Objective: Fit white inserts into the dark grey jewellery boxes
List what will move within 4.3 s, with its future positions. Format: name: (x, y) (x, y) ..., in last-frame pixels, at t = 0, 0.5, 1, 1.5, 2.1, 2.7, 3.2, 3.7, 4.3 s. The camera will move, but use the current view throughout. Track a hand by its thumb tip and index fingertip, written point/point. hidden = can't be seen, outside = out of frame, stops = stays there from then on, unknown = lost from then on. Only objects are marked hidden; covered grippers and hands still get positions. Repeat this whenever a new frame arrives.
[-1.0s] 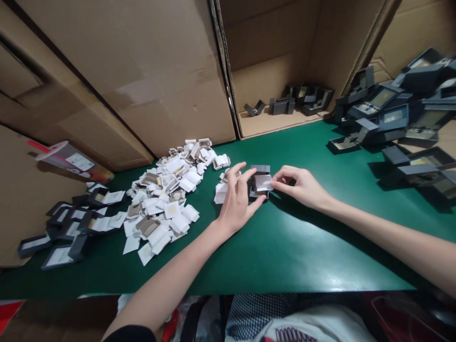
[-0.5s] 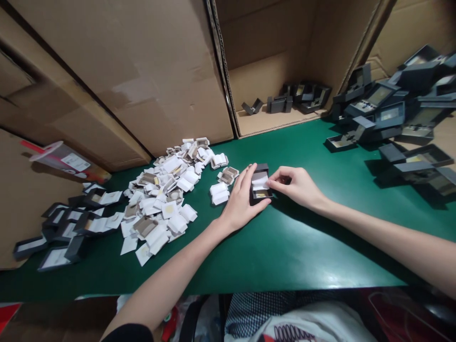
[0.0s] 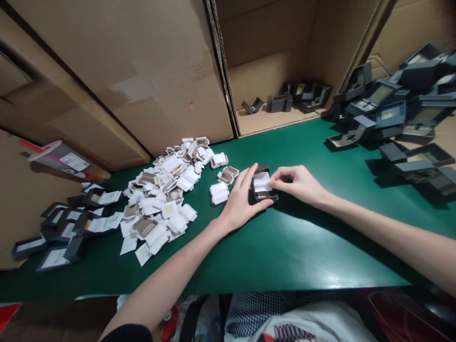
dark grey jewellery box: (262, 185) (262, 186) (268, 189) (269, 190) (267, 190) (269, 190) (269, 191) (273, 182) (279, 175)
white folded liner insert: (261, 182) (262, 185) (268, 191) (268, 192) (266, 193) (267, 194) (268, 194) (271, 186) (276, 177)
left hand: (273, 202)/(261, 164) (274, 202)/(262, 165) (276, 210)/(275, 172) (276, 211)/(276, 173) (277, 211)/(271, 169) (279, 213)/(272, 170) (282, 217)/(276, 172) (274, 205)/(271, 170) (232, 179)/(234, 168)
right hand: (269, 184)/(272, 188) (269, 186)/(276, 188) (271, 196)/(270, 200) (270, 196)/(270, 199) (272, 188)/(271, 192) (272, 191)/(275, 196) (272, 191)/(274, 187) (279, 183)/(277, 179) (279, 181)/(277, 181)

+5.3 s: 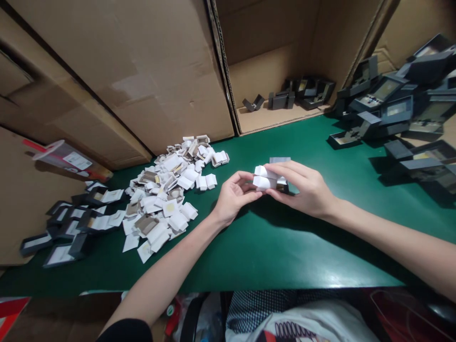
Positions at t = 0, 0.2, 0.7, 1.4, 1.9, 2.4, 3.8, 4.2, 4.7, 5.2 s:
dark grey jewellery box: (281, 174) (281, 174) (281, 174) (281, 174) (281, 174) (281, 174) (267, 176) (267, 178) (268, 181) (267, 183)
white folded liner insert: hidden hidden hidden hidden hidden (275, 172) (268, 176) (269, 178) (268, 180) (268, 181)
white padded ring insert: (264, 179) (264, 182) (266, 183) (256, 197) (274, 178) (283, 179) (266, 187) (263, 189) (261, 191) (261, 193)
left hand: (265, 194)/(255, 181) (266, 193)/(253, 183) (254, 181)/(272, 176) (235, 176)/(261, 192) (254, 176)/(264, 177) (267, 199)/(276, 191) (262, 190)/(265, 185) (266, 195)/(264, 189) stops
right hand: (271, 189)/(264, 171) (270, 192)/(262, 176) (272, 192)/(263, 178) (257, 212)/(253, 190) (277, 192)/(271, 174) (287, 187)/(278, 177) (281, 183)/(268, 183) (276, 185)/(270, 185) (272, 188)/(275, 191) (272, 187)/(274, 192)

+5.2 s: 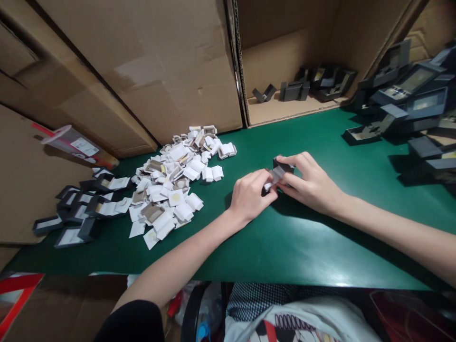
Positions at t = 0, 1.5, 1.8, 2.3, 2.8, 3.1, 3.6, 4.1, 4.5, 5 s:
dark grey jewellery box: (279, 176) (277, 167) (276, 167) (275, 169) (275, 172) (272, 174) (272, 174) (273, 174) (274, 173) (269, 164)
white folded liner insert: (277, 175) (277, 168) (276, 168) (276, 169) (276, 169) (273, 171) (273, 171) (273, 171) (273, 170) (270, 168)
white padded ring insert: (269, 187) (276, 180) (276, 182) (276, 182) (276, 181) (273, 182) stops
white folded liner insert: (227, 150) (227, 150) (227, 150) (227, 150) (227, 150) (227, 150) (260, 161) stops
left hand: (272, 188)/(274, 184) (276, 198)/(282, 183) (273, 197)/(283, 185) (275, 201)/(281, 186) (244, 181)/(253, 161) (237, 174)/(231, 154) (247, 179)/(257, 161) (208, 166)/(201, 153) (207, 167)/(201, 161) (236, 173)/(238, 169)
right hand: (282, 181)/(283, 186) (293, 172)/(279, 173) (294, 174)/(277, 176) (296, 174)/(278, 177) (293, 173)/(280, 177) (290, 176)/(279, 180) (289, 177)/(279, 180) (289, 177)/(279, 180) (288, 176)/(278, 179) (285, 175)/(276, 177)

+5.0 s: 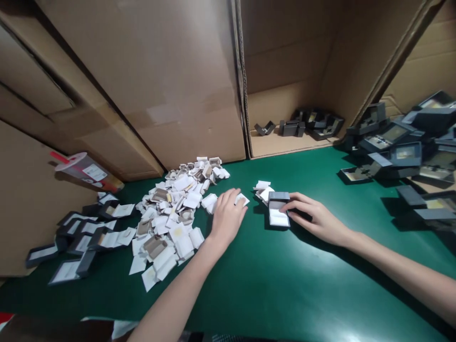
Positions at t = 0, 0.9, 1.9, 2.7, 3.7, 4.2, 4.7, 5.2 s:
dark grey jewellery box: (279, 210) (286, 213) (291, 214) (301, 220) (301, 226) (291, 226) (285, 225) (285, 224)
white padded ring insert: (279, 219) (289, 221) (292, 224) (305, 225) (304, 230) (292, 231) (285, 230) (286, 230)
white lid insert: (242, 199) (260, 206) (289, 210) (290, 211) (288, 211) (282, 212) (278, 211) (277, 210)
left hand: (244, 207)/(245, 203) (259, 206)/(257, 201) (279, 211)/(286, 203) (281, 212)/(286, 200) (282, 215)/(289, 204) (277, 210)/(282, 203) (274, 210)/(279, 205) (273, 215)/(283, 203)
right hand: (292, 215)/(283, 215) (292, 215)/(287, 214) (293, 212)/(287, 216) (299, 210)/(294, 208) (295, 214)/(296, 207) (295, 219)/(285, 216) (296, 223)/(280, 221) (296, 223)/(280, 220)

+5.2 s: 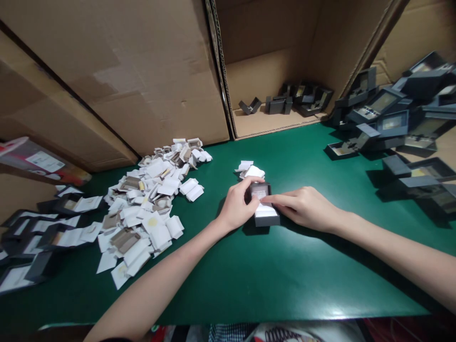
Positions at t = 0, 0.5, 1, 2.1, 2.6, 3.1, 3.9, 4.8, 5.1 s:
dark grey jewellery box: (265, 204) (265, 204) (262, 207) (89, 184) (104, 189) (100, 189) (90, 189) stops
white padded ring insert: (266, 211) (266, 209) (265, 213) (91, 179) (108, 187) (102, 188) (87, 191) stops
white padded ring insert: (192, 189) (192, 189) (192, 189) (192, 189) (192, 189) (192, 189) (221, 178) (216, 181) (216, 181)
white folded liner insert: (254, 173) (254, 173) (254, 173) (254, 173) (254, 173) (254, 173) (254, 173) (253, 183) (255, 179)
dark grey jewellery box: (351, 143) (351, 143) (351, 143) (351, 143) (351, 143) (351, 143) (292, 160) (276, 172) (275, 176)
left hand: (255, 197)/(265, 184) (256, 195)/(264, 183) (253, 193)/(260, 183) (67, 181)/(66, 173) (90, 184)/(89, 181) unknown
right hand: (279, 204)/(263, 202) (278, 200)/(264, 189) (277, 206)/(263, 201) (275, 217)/(267, 216) (275, 215)/(267, 215) (280, 205)/(271, 205) (289, 184)/(281, 176) (284, 194)/(271, 190) (284, 198)/(271, 196)

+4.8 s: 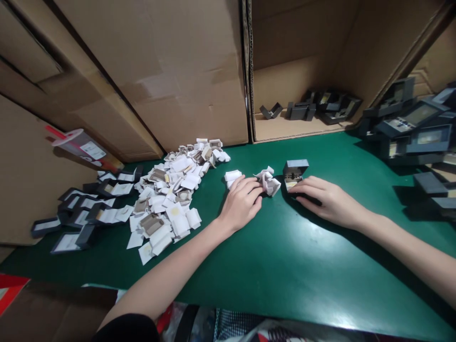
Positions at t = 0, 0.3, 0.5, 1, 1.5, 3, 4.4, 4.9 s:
white folded liner insert: (270, 184) (273, 181) (268, 185) (263, 189) (275, 201) (289, 185) hidden (293, 195)
dark grey jewellery box: (295, 176) (294, 180) (289, 186) (291, 180) (291, 178) (291, 186) (299, 192) (297, 192)
left hand: (261, 197)/(268, 193) (263, 201)/(277, 193) (265, 201)/(279, 191) (260, 196)/(271, 181) (271, 203)/(267, 185) (285, 224)/(290, 217) (287, 233)/(293, 229) (286, 236)/(291, 237)
right hand: (300, 199)/(287, 193) (300, 203)/(287, 199) (298, 206)/(286, 206) (300, 200)/(290, 201) (299, 211)/(287, 210) (309, 191)/(294, 190) unknown

